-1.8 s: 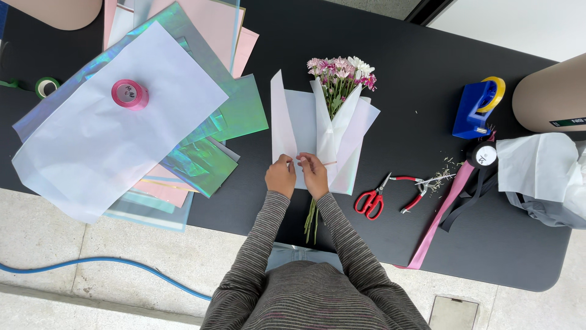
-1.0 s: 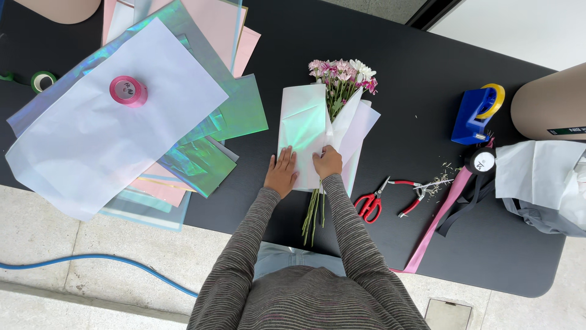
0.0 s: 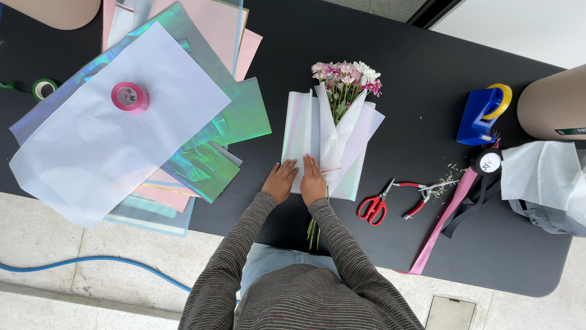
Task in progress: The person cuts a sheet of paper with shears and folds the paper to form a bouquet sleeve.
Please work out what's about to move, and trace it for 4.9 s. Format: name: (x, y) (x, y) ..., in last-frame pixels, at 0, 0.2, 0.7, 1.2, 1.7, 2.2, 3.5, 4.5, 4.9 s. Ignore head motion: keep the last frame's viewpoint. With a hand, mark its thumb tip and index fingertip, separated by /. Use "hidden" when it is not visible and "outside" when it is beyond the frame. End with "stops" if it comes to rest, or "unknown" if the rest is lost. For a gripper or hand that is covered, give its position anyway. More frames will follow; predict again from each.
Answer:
flower bouquet in white wrap: (335, 130) (335, 130) (335, 130) (335, 130) (335, 130) (335, 130) (335, 130) (339, 128) (347, 129)
left hand: (291, 182)/(298, 167) (291, 178)/(298, 167) (287, 159)/(292, 151) (300, 169)/(300, 150) (298, 186)/(299, 161) (299, 188)/(304, 172) (294, 172)/(312, 159) (312, 189)/(319, 171) (317, 189)/(321, 169)
right hand: (307, 173)/(304, 155) (303, 176)/(298, 157) (301, 181)/(296, 162) (304, 191)/(305, 168) (309, 180)/(308, 163) (303, 184)/(296, 167) (308, 193)/(297, 175) (323, 176)/(340, 173) (334, 173)/(337, 173)

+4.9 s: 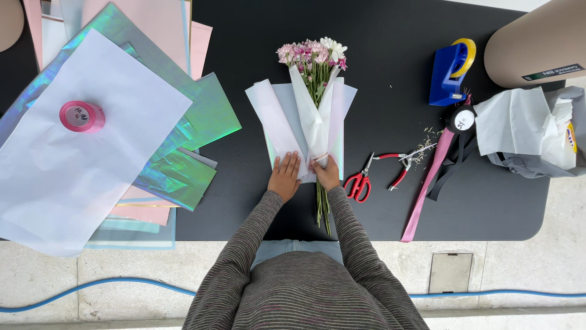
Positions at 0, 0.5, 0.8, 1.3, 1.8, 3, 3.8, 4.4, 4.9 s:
left hand: (299, 179)/(300, 159) (292, 176)/(287, 158) (287, 172)/(285, 154) (302, 176)/(297, 156) (301, 181)/(286, 159) (284, 191)/(288, 171) (280, 185)/(287, 176) (299, 166)/(306, 151) (304, 174)/(303, 152)
right hand: (313, 161)/(317, 159) (312, 160)/(315, 159) (312, 161)/(315, 160) (309, 160)/(315, 158) (307, 161)/(323, 156) (293, 185)/(292, 181) (298, 184)/(296, 182) (298, 185)/(296, 180) (310, 173)/(322, 159)

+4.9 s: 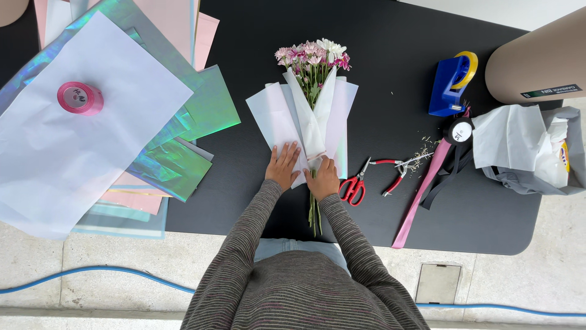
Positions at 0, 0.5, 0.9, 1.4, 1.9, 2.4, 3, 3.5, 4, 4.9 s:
pale iridescent wrapping sheet: (298, 132) (299, 132) (300, 131) (299, 131) (305, 130) (291, 121) (282, 119) (284, 119) (287, 121) (291, 121)
flower bouquet in white wrap: (313, 115) (317, 111) (315, 115) (315, 115) (333, 99) (397, 87) (383, 94) stops
left hand: (301, 171)/(302, 150) (307, 177)/(306, 157) (310, 176)/(310, 161) (312, 181)/(310, 165) (317, 180)/(324, 164) (298, 175)/(301, 157) (277, 173)/(284, 155) (274, 169)/(276, 158) (279, 164)/(280, 153) (272, 174)/(271, 154)
right hand: (308, 171)/(321, 158) (314, 168)/(327, 157) (315, 169)/(324, 157) (316, 169)/(323, 162) (341, 160)/(345, 146) (372, 139)/(382, 130) (323, 141)/(332, 125) (285, 162)/(282, 152) (286, 163)/(282, 153) (282, 154)/(286, 154)

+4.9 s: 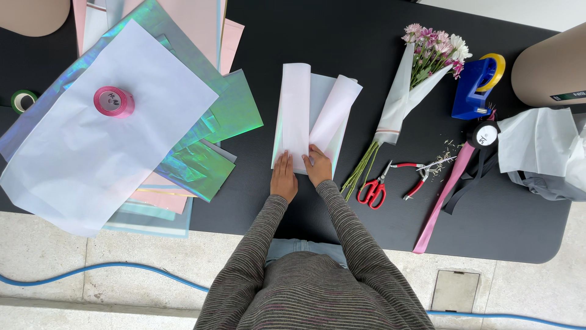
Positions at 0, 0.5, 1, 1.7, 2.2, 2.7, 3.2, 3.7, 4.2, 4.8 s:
left hand: (292, 174)/(292, 154) (289, 150)/(280, 147) (291, 158)/(285, 154) (288, 153)/(280, 160) (287, 158)/(276, 165) (297, 173)/(294, 168) (300, 163)/(304, 153) (306, 168)/(310, 143) (281, 92)/(277, 87) (302, 113)/(299, 90)
right hand: (303, 155)/(307, 155) (308, 153)/(306, 150) (311, 151)/(310, 137) (309, 151)/(311, 143) (314, 152)/(314, 147) (313, 159)/(308, 153) (312, 162)/(309, 153) (315, 164)/(311, 151) stops

